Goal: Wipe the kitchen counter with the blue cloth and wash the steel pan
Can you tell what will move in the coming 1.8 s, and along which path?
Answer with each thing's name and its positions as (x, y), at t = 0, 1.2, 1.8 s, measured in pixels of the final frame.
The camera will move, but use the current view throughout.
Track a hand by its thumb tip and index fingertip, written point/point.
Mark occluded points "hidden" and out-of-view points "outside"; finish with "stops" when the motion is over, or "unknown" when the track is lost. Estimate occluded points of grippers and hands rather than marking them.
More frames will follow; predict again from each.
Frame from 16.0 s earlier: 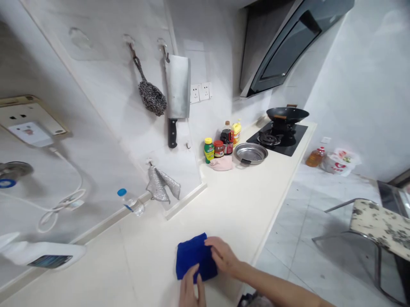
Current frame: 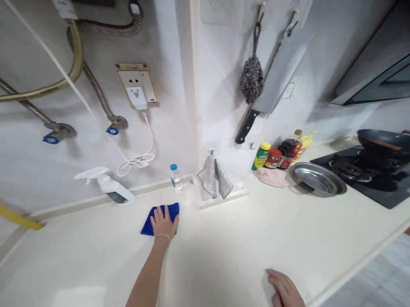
blue cloth: (161, 220) outside (231, 304)
left hand: (175, 216)/(165, 207) outside (249, 296)/(226, 278)

